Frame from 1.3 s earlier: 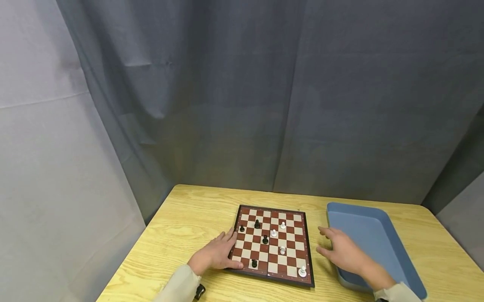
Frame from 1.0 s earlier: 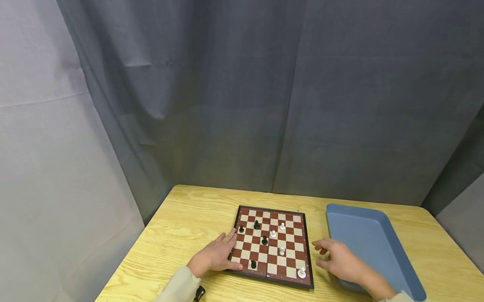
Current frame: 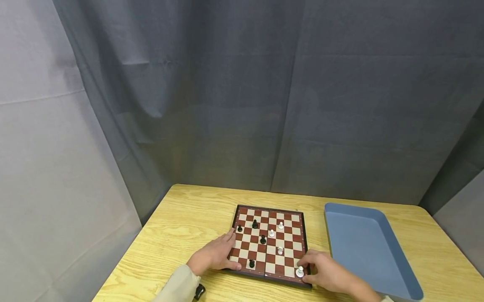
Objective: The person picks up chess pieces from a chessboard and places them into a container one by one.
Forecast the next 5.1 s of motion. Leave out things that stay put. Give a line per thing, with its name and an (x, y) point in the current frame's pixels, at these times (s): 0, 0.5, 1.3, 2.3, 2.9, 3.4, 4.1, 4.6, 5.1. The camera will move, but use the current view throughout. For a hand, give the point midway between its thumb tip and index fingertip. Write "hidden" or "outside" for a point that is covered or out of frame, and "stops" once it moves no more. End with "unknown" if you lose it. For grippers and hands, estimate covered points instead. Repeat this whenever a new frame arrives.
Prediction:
white chess piece: (299, 272) (299, 271) (301, 262) (316, 232) (328, 220) (335, 224) (339, 225) (330, 225) (330, 225)
right hand: (302, 269) (301, 271) (303, 262) (317, 234) (330, 224) (339, 228) (343, 228) (341, 225) (330, 225)

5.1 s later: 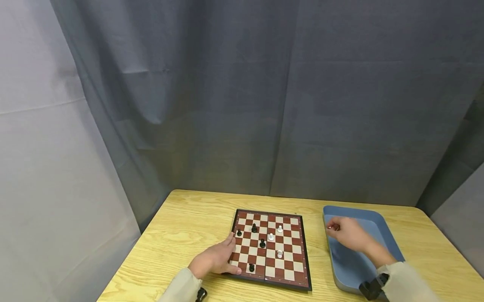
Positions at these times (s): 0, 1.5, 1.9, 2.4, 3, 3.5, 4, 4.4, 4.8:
white chess rook: (279, 254) (279, 254) (278, 254) (278, 254) (279, 254) (280, 251) (294, 237) (309, 226) (326, 221)
right hand: (329, 227) (283, 256) (282, 256) (282, 255) (283, 253) (284, 251) (297, 237) (311, 226) (326, 222)

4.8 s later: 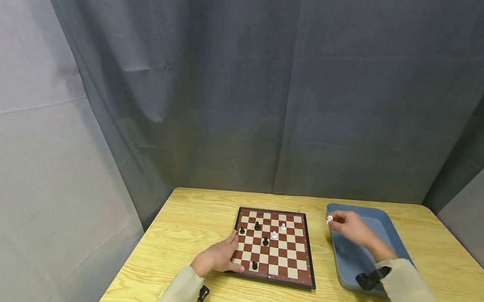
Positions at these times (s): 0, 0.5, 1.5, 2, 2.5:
white chess rook: (330, 219) (347, 217) (359, 236) stops
right hand: (330, 220) (346, 218) (359, 224) (348, 223) (319, 224)

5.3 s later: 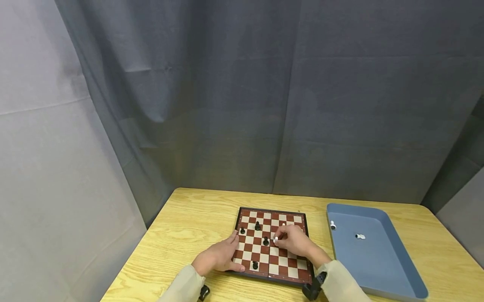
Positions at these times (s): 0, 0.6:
white chess pawn: (276, 239) (285, 231)
right hand: (280, 238) (289, 231)

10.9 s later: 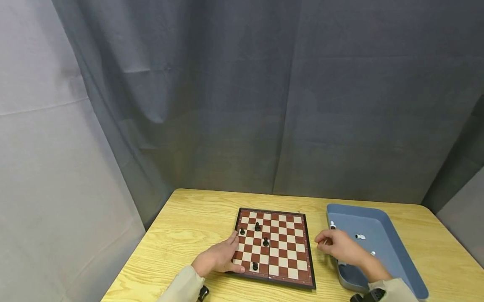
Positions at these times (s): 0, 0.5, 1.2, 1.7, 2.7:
black chess pawn: (255, 266) (255, 266) (255, 266) (256, 265) (273, 252)
right hand: (319, 242) (285, 256) (261, 262) (258, 264) (276, 250)

